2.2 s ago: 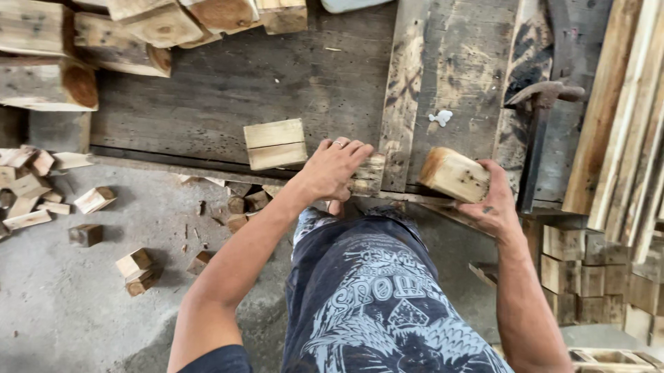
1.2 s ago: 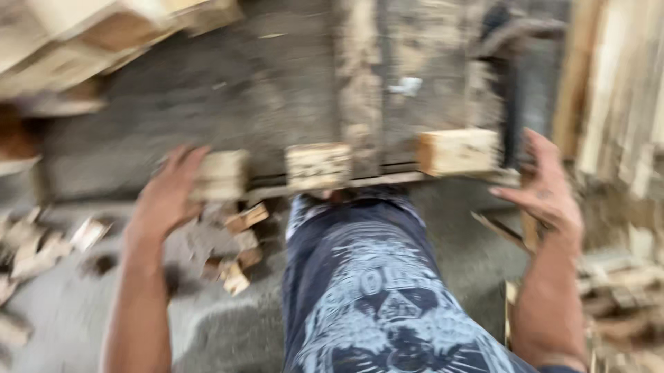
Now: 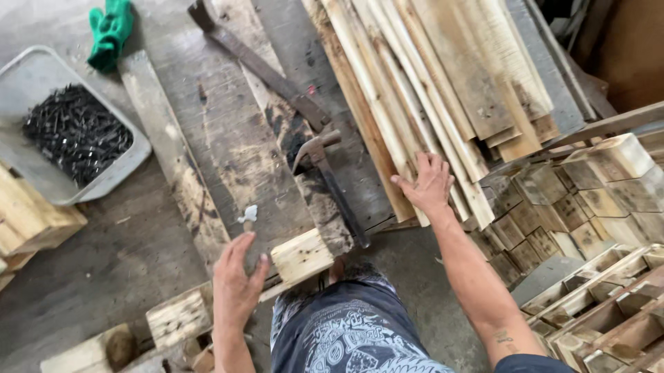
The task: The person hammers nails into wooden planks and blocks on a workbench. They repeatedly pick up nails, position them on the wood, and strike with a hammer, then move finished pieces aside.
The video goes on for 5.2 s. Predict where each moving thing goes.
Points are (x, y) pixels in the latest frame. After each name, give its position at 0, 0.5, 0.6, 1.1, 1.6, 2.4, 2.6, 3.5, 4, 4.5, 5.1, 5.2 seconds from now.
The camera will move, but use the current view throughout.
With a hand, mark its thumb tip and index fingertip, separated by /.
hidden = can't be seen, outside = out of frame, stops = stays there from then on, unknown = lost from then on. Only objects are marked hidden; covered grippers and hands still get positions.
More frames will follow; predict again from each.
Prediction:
long wooden plank with nail holes: (465, 67) (462, 27) (460, 20) (427, 57) (236, 228) (213, 291) (224, 286) (171, 327) (156, 338) (185, 316) (191, 302) (191, 300)
left hand: (260, 258)/(247, 234) (261, 277)/(249, 260) (262, 280)/(251, 263) (259, 272)/(250, 258) (193, 253)/(206, 233) (156, 292)/(142, 311) (158, 293)/(142, 320) (153, 333)/(131, 357) (146, 342)/(114, 371) (145, 331)/(111, 360) (143, 323)/(114, 347) (136, 330)/(111, 354)
right hand: (397, 179)/(420, 153) (466, 122)/(508, 106) (466, 122)/(511, 106) (485, 125)/(483, 121) (407, 182)/(397, 180) (361, 221)/(335, 193) (361, 193)/(344, 186) (350, 248)/(339, 188) (336, 258)/(318, 209) (339, 248)/(321, 207) (339, 236)/(321, 195) (338, 234)/(320, 194)

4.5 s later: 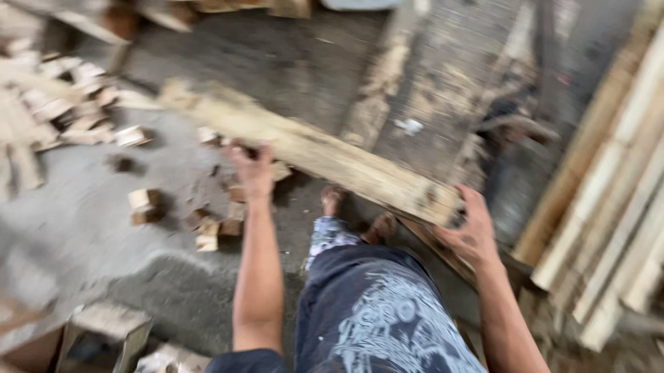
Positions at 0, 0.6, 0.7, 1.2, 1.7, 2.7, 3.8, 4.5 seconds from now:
pale wooden block with a split: hidden hidden hidden (235, 75) (229, 88) (219, 112) hidden hidden
long wooden plank with nail holes: (311, 151) (319, 148) (318, 147) (326, 139) (326, 134) (332, 133) (312, 139) (316, 151)
left hand: (268, 136)/(233, 132) (272, 129)/(243, 126) (263, 129)/(235, 128) (254, 112)/(206, 89) (230, 103)/(167, 79) (196, 58)/(180, 42) (180, 73)/(180, 76) (306, 85)/(303, 73)
right hand: (435, 226)/(457, 184) (439, 218)/(461, 176) (440, 216)/(462, 175) (451, 204)/(477, 162) (450, 195)/(469, 152) (486, 184)/(510, 176) (460, 211)/(478, 199) (474, 204)/(499, 193)

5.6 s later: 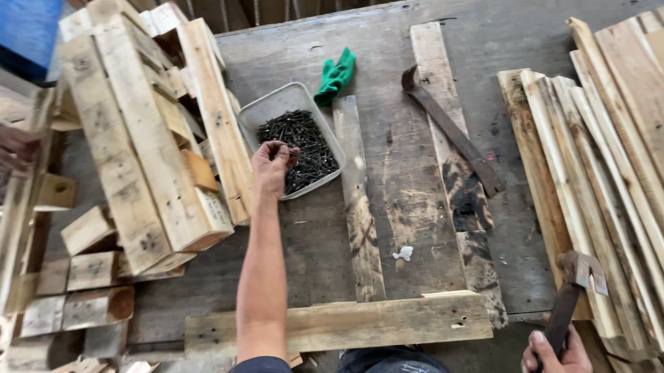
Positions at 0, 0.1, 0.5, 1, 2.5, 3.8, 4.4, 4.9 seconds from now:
rusty claw hammer with dark handle: (565, 303) (555, 309) outside outside (528, 325) (541, 345) (542, 336) (544, 333)
small bunch of dark nails: (290, 154) (290, 165) (369, 241) (382, 291) hidden hidden (442, 302) (453, 313)
left hand: (286, 140)/(286, 139) (283, 151)/(284, 150) (368, 242)/(368, 248) (387, 288)/(391, 282) (416, 282)/(414, 278) (431, 289)/(423, 290) (447, 309)/(443, 290) (460, 318)/(461, 308)
right hand: (535, 336)/(546, 317) (525, 338)/(534, 319) outside/(523, 365) outside (449, 320)/(471, 303) (468, 321)/(490, 322) (469, 318)/(491, 317) (464, 318)/(487, 317)

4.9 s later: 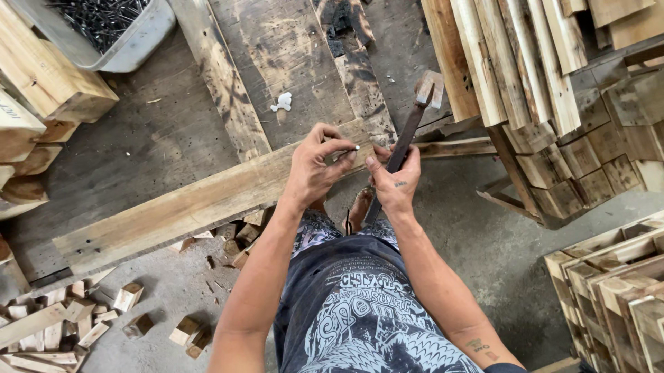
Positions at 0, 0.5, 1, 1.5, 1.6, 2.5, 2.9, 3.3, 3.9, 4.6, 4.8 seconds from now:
long wooden plank with nail holes: (218, 197) (218, 197) (207, 200) (207, 200) (207, 200) (204, 208) (216, 209) (214, 206) stops
rusty claw hammer with dark handle: (409, 132) (411, 130) (488, 200) (415, 186) (417, 189) (464, 226) (440, 221) (427, 220) (478, 195) (463, 178) (608, 275)
left hand: (353, 155)/(351, 143) (349, 157)/(350, 150) (355, 158)/(357, 149) (353, 158)/(356, 149) (354, 156)/(358, 146) (344, 191)/(324, 140) (345, 192)/(324, 147) (345, 189)/(321, 145) (349, 180)/(325, 138) (348, 172)/(325, 137) (349, 175)/(325, 140)
right hand: (369, 157)/(393, 150) (375, 158)/(398, 150) (444, 218)/(452, 200) (410, 210)/(427, 199) (411, 210)/(418, 190) (446, 243)/(450, 232) (426, 236)/(434, 232) (414, 229)/(417, 224) (444, 222)/(456, 206) (448, 209)/(452, 191) (512, 234)/(500, 233)

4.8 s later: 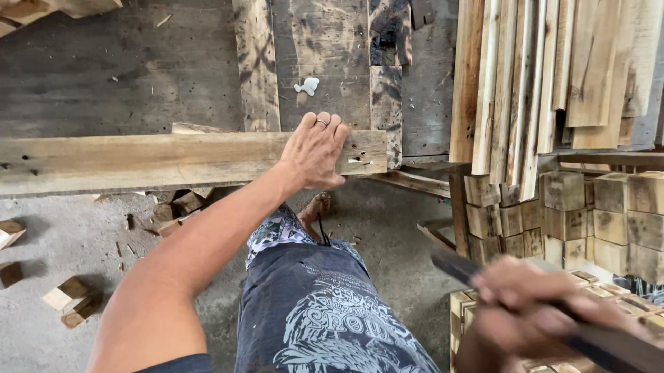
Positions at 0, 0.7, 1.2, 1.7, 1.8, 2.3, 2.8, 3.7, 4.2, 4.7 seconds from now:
long wooden plank with nail holes: (191, 161) (186, 156) (191, 156) (189, 155) (192, 154) (183, 152) (196, 138) (244, 138) stops
rusty claw hammer with dark handle: (571, 326) (425, 214) (440, 209) (504, 215) (571, 304) (566, 311) (409, 195) (171, 106) (165, 135) (155, 134)
left hand: (340, 179)/(330, 138) (340, 177)/(334, 136) (345, 160)/(341, 126) (342, 170)/(336, 128) (340, 170)/(333, 130) (342, 166)/(334, 130) (351, 136)/(336, 105) (110, 178)/(67, 105) (110, 180)/(86, 109) (117, 176)/(85, 101)
right hand: (500, 275)/(489, 272) (412, 229)/(422, 225) (428, 229)/(436, 215) (459, 246)/(468, 236) (509, 291)/(513, 270) (455, 240)/(461, 223) (389, 208)/(400, 208) (178, 162)/(185, 112) (183, 171)/(179, 129) (177, 157)/(149, 112)

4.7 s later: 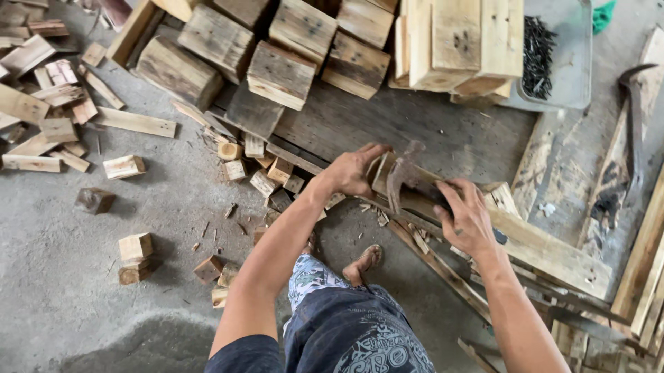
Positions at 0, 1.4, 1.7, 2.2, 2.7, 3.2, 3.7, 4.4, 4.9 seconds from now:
rusty claw hammer with dark handle: (431, 191) (443, 192) (438, 191) (430, 195) (480, 205) (453, 264) (442, 271) (438, 271) (431, 222)
small bunch of dark nails: hidden hidden hidden (311, 273) (330, 196) (373, 174) (334, 176) (381, 177) hidden
left hand: (372, 202)/(390, 144) (380, 206)/(401, 152) (375, 204)/(391, 145) (314, 264)/(313, 254) (339, 199)/(340, 188) (391, 176)/(395, 169) (345, 181)/(348, 163) (388, 178)/(392, 177) (384, 182)/(393, 181)
right hand: (431, 213)/(444, 177) (440, 222)/(450, 175) (436, 223)/(448, 174) (428, 207)/(442, 191) (474, 224)/(476, 206) (451, 279)/(444, 270) (421, 279)/(431, 274) (423, 277)/(428, 270) (430, 243)/(449, 236)

